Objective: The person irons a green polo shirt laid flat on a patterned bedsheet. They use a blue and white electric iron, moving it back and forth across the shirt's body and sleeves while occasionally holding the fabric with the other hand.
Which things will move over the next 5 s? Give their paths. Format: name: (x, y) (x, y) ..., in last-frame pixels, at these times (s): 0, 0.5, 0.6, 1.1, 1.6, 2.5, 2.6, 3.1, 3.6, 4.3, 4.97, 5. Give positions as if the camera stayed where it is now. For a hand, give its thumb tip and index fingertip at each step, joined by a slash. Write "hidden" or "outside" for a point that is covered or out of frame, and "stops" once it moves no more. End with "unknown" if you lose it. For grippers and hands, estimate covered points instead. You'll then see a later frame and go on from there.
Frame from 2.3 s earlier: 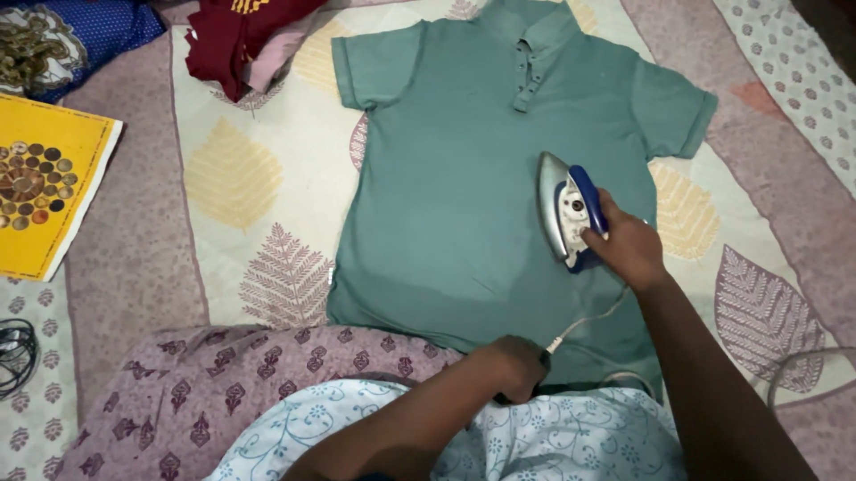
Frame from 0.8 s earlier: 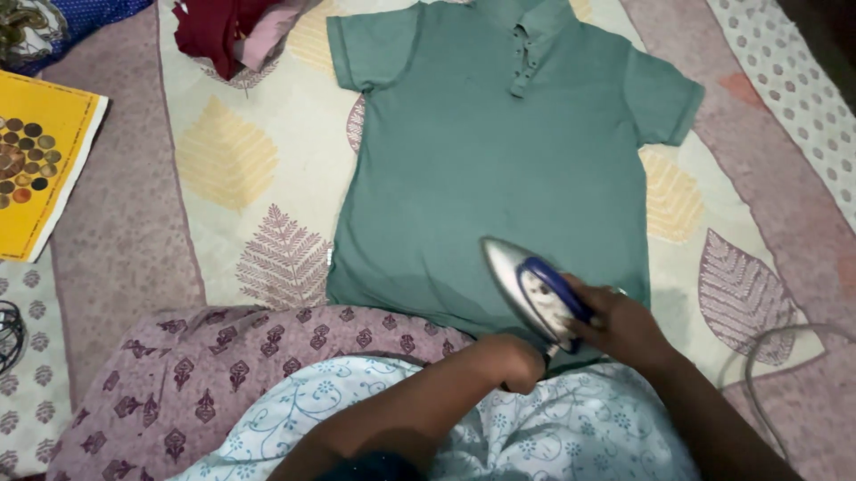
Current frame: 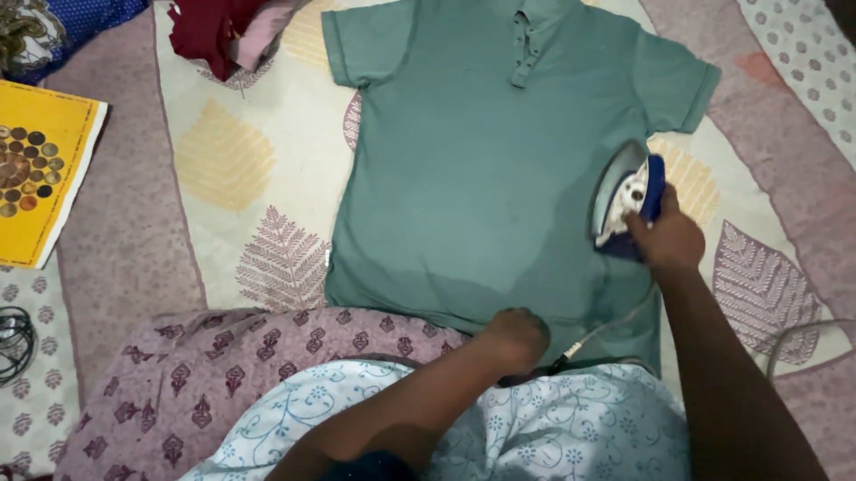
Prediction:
blue and white electric iron: (629, 202) (612, 247) (608, 268) (590, 228) (608, 325) (420, 297) (394, 291) (486, 274) (556, 226) (540, 229) (547, 160) (548, 159)
left hand: (525, 354)/(528, 346) (530, 367)/(540, 356) (529, 369)/(531, 362) (529, 367)/(531, 363) (522, 389)/(523, 388) (541, 402)/(553, 399) (543, 403)/(554, 399) (537, 400)/(540, 396) (539, 340)/(541, 331) (491, 298)/(487, 269) (491, 310)/(486, 276) (491, 310)/(487, 276)
right hand: (624, 215)/(666, 182) (614, 276)/(647, 234) (618, 297)/(643, 248) (607, 261)/(618, 207) (654, 343)/(636, 303) (443, 302)/(430, 267) (417, 301)/(400, 265) (507, 280)/(499, 242) (570, 222)/(583, 198) (553, 227)/(562, 210) (558, 138)/(559, 134) (558, 136)/(559, 132)

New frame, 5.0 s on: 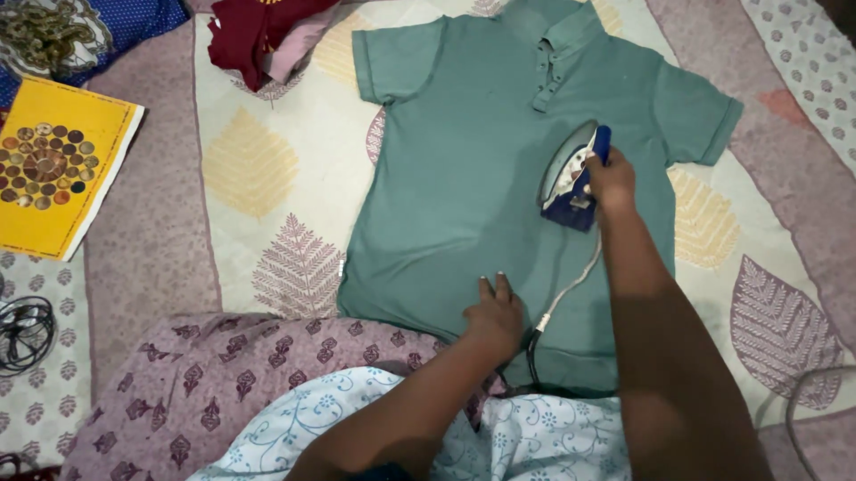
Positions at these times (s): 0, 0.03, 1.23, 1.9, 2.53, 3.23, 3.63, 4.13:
blue and white electric iron: (575, 178) (576, 177) (582, 175) (535, 192) (501, 228) (447, 203) (457, 260) (401, 259)
left hand: (512, 327)/(509, 293) (512, 328)/(509, 293) (523, 337)/(517, 308) (525, 338)/(517, 310) (529, 349)/(526, 334) (527, 353)/(525, 351) (531, 350)/(528, 348) (524, 360)/(521, 360)
right hand: (588, 156)/(588, 152) (588, 154)/(589, 150) (598, 150)/(608, 148) (547, 175)/(546, 160) (518, 211)/(514, 191) (452, 183)/(447, 167) (473, 252)/(455, 228) (411, 252)/(396, 231)

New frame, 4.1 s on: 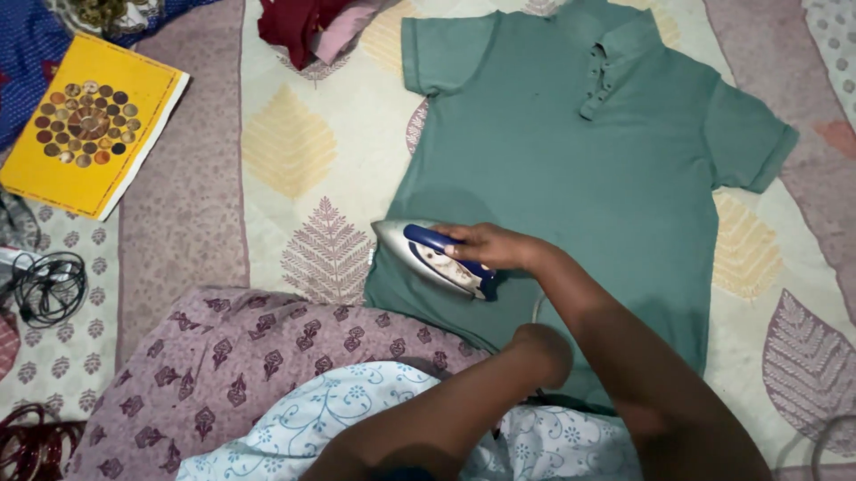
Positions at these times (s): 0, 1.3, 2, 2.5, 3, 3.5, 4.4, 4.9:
blue and white electric iron: (436, 258) (616, 199) (632, 227) (650, 199) (636, 243) (649, 173) (612, 160) (651, 194)
left hand: (549, 373)/(545, 372) (554, 352)/(544, 337) (552, 353)/(546, 341) (559, 360)/(546, 338) (550, 357)/(547, 347) (559, 361)/(545, 344) (558, 362)/(544, 354) (566, 363)/(550, 355)
right hand: (449, 252)/(433, 230) (636, 181)/(640, 190) (653, 213)/(652, 220) (672, 176)/(666, 184) (658, 230)/(649, 235) (672, 146)/(669, 157) (632, 140)/(628, 149) (676, 173)/(680, 179)

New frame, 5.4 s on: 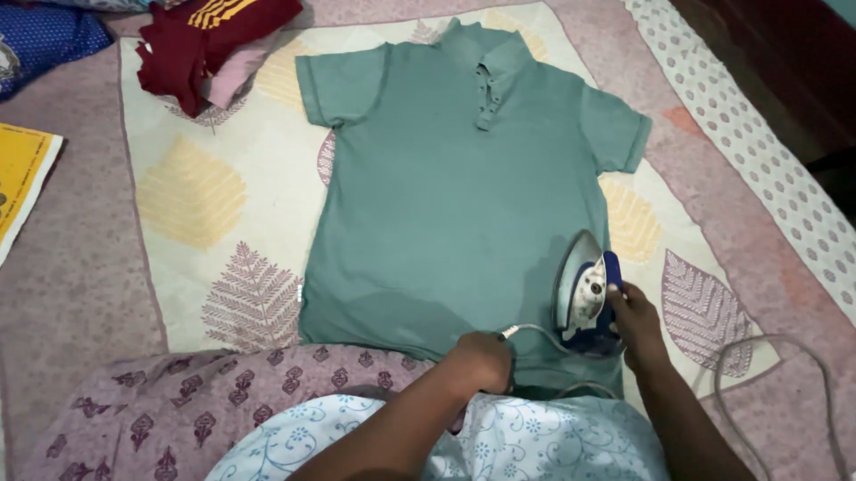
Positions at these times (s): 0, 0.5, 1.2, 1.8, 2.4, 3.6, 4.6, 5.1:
blue and white electric iron: (588, 295) (597, 228) (530, 298) (389, 290) (470, 282) (450, 258) (374, 279) (352, 307)
left hand: (507, 385)/(497, 368) (516, 406)/(499, 390) (506, 424)/(513, 418) (500, 434)/(502, 426) (499, 410)/(500, 391) (492, 413)/(491, 404) (499, 407)/(495, 397) (503, 403)/(517, 384)
right hand: (610, 289)/(608, 285) (618, 214)/(616, 214) (557, 293)/(543, 281) (400, 284)/(385, 272) (492, 277)/(484, 267) (462, 246)/(458, 243) (386, 270)/(378, 258) (362, 297)/(355, 287)

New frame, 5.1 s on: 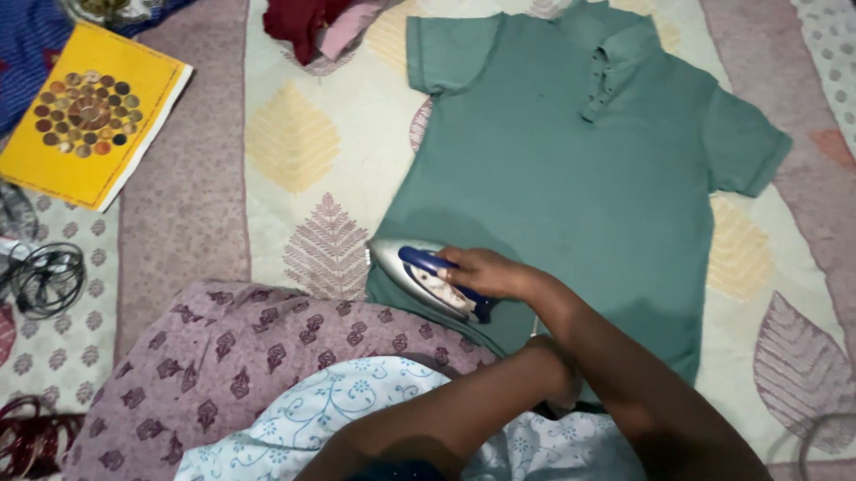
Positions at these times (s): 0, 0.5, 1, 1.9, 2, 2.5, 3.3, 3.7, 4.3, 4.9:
blue and white electric iron: (431, 281) (562, 320) (626, 260) (645, 291) (655, 275) (680, 234) (647, 263) (631, 194) (613, 229) (622, 190)
left hand: (566, 402)/(581, 387) (568, 385)/(564, 377) (558, 359)/(552, 362) (551, 371)/(548, 370) (552, 373)/(551, 368) (554, 380)/(549, 368) (564, 372)/(557, 363) (555, 361)/(550, 357) (550, 377)/(544, 369) (550, 366)/(543, 363)
right hand: (443, 273)/(435, 262) (591, 325)/(580, 327) (652, 255)/(643, 260) (674, 285)/(664, 293) (682, 269)/(673, 279) (709, 221)/(698, 230) (675, 261)/(665, 260) (651, 176)/(651, 186) (636, 218)/(628, 225) (640, 166)/(640, 180)

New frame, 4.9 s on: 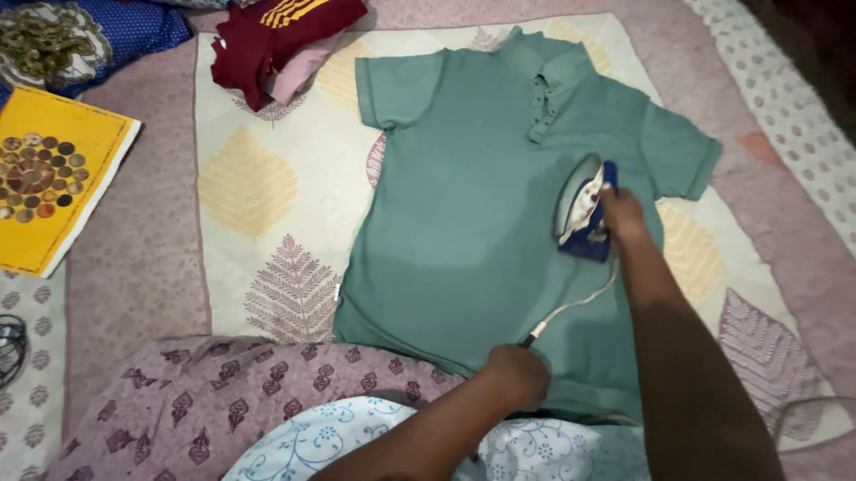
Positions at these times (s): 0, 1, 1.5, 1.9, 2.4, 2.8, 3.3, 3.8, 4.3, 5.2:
blue and white electric iron: (587, 207) (594, 173) (614, 255) (564, 250) (531, 200) (512, 241) (493, 174) (479, 251) (455, 175) (411, 183)
left hand: (531, 393)/(524, 389) (529, 396)/(522, 388) (534, 396)/(526, 388) (529, 404)/(523, 398) (535, 408)/(528, 398) (537, 412)/(532, 406) (529, 418)/(527, 413) (538, 413)/(541, 411) (550, 420)/(548, 418) (573, 427)/(576, 419)
right hand: (601, 183)/(603, 196) (614, 148)/(617, 160) (636, 242)/(627, 246) (583, 238)/(575, 244) (538, 182)/(533, 191) (524, 227)/(521, 231) (500, 154)/(496, 165) (489, 236)/(490, 240) (461, 148)/(459, 155) (414, 155)/(419, 165)

